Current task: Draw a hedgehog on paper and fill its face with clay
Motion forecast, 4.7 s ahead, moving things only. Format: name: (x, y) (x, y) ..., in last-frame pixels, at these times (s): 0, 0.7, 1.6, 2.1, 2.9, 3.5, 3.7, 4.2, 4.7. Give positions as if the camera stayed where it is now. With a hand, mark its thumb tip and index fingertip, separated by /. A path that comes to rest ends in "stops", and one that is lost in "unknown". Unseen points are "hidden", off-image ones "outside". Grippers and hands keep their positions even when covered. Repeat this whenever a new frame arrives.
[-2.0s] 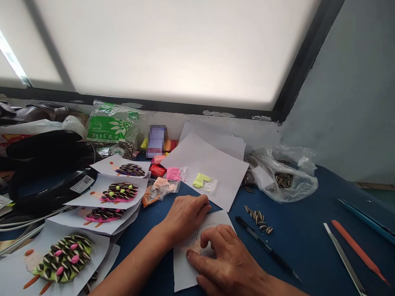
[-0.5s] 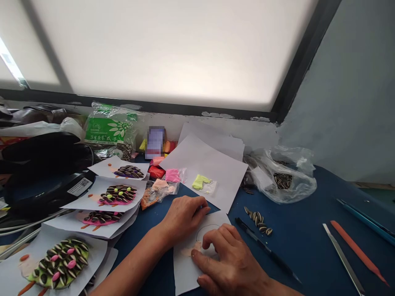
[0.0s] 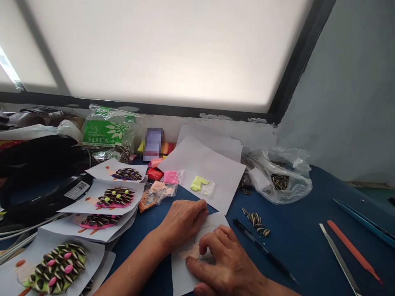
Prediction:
left hand: (205, 210)/(202, 217) (204, 212)/(203, 218) (204, 212)/(203, 218) (203, 213)/(202, 218) (200, 223)/(203, 218) (197, 224)/(200, 225) (196, 225)/(201, 226) (195, 228)/(201, 228) (195, 228)/(201, 228)
right hand: (198, 293)/(190, 262) (203, 271)/(196, 252) (206, 262)/(198, 246) (206, 259)/(197, 246) (213, 255)/(200, 248) (209, 265)/(199, 256) (209, 266)/(197, 252) (207, 273)/(195, 260) (202, 283)/(192, 260)

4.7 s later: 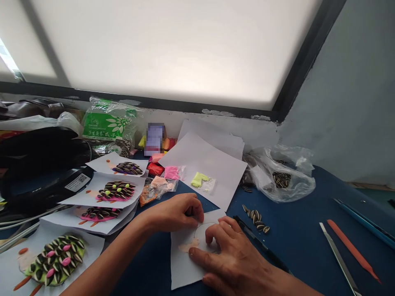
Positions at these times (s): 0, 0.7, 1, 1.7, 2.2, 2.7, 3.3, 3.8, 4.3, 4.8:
right hand: (202, 277)/(192, 254) (206, 270)/(195, 240) (203, 271)/(195, 249) (208, 260)/(197, 243) (210, 257)/(201, 249) (210, 259)/(203, 252) (207, 262)/(198, 247) (206, 266)/(195, 248) (206, 265)/(195, 250) (204, 257)/(192, 241)

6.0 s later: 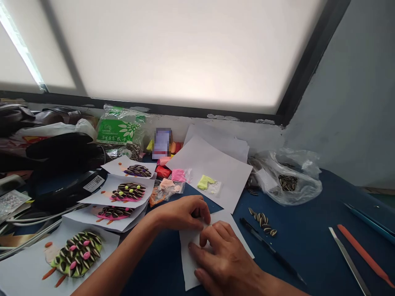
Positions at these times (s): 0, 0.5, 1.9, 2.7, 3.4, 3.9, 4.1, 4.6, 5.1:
right hand: (198, 267)/(193, 254) (211, 294)/(194, 254) (214, 274)/(208, 259) (211, 281)/(199, 251) (216, 263)/(202, 246) (216, 258)/(206, 249) (221, 255)/(207, 246) (217, 269)/(205, 255) (214, 273)/(200, 254)

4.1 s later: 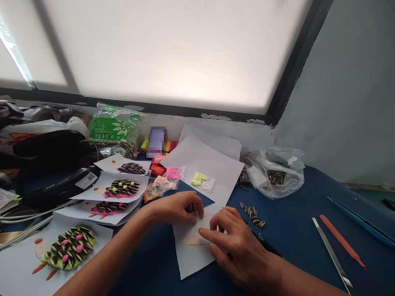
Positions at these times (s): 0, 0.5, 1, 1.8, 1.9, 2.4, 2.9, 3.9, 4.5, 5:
left hand: (194, 221)/(202, 220) (195, 220)/(202, 219) (194, 220)/(202, 220) (191, 210)/(193, 210) (187, 213)/(189, 213) (187, 215)/(189, 216) (193, 212)/(194, 214) stops
right hand: (213, 243)/(200, 236) (208, 257)/(197, 245) (206, 261)/(192, 244) (217, 235)/(211, 241) (217, 236)/(211, 243) (214, 240)/(204, 240) (212, 238)/(203, 238) (207, 247)/(195, 234) (204, 255)/(193, 240) (205, 252)/(198, 237)

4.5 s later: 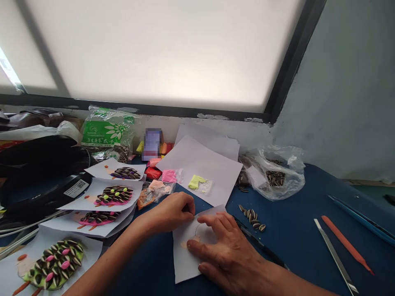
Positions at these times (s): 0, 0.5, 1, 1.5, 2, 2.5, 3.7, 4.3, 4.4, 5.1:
left hand: (189, 217)/(191, 219) (189, 217)/(191, 218) (190, 210)/(193, 210) (187, 218)/(194, 221) (177, 255)/(194, 219) (177, 259)/(193, 222) (177, 258)/(195, 220) (178, 257)/(194, 220) (177, 256)/(194, 220) (181, 229)/(192, 220)
right hand: (201, 265)/(189, 249) (202, 262)/(194, 245) (202, 259)/(195, 239) (209, 249)/(197, 237) (195, 250)/(184, 241) (190, 258)/(181, 243) (191, 269)/(186, 254) (188, 272)/(179, 243) (186, 274)/(177, 246) (189, 268)/(183, 242)

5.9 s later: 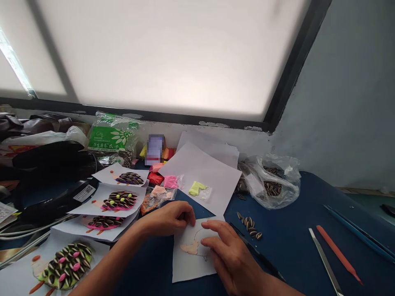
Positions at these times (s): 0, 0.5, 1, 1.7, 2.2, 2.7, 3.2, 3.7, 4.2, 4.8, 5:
left hand: (183, 225)/(193, 226) (184, 224)/(193, 226) (187, 221)/(194, 226) (180, 260)/(195, 224) (180, 259)/(195, 224) (180, 260)/(194, 225) (180, 261)/(194, 224) (179, 260)/(194, 224) (180, 262)/(195, 224) (194, 218)/(193, 218) (194, 219)/(193, 218)
right hand: (217, 249)/(202, 247) (202, 258)/(194, 245) (200, 262)/(193, 241) (202, 260)/(194, 243) (199, 272)/(188, 254) (199, 277)/(187, 253) (202, 268)/(195, 250) (203, 265)/(196, 240) (199, 269)/(192, 240) (201, 273)/(191, 251) (199, 276)/(191, 258)

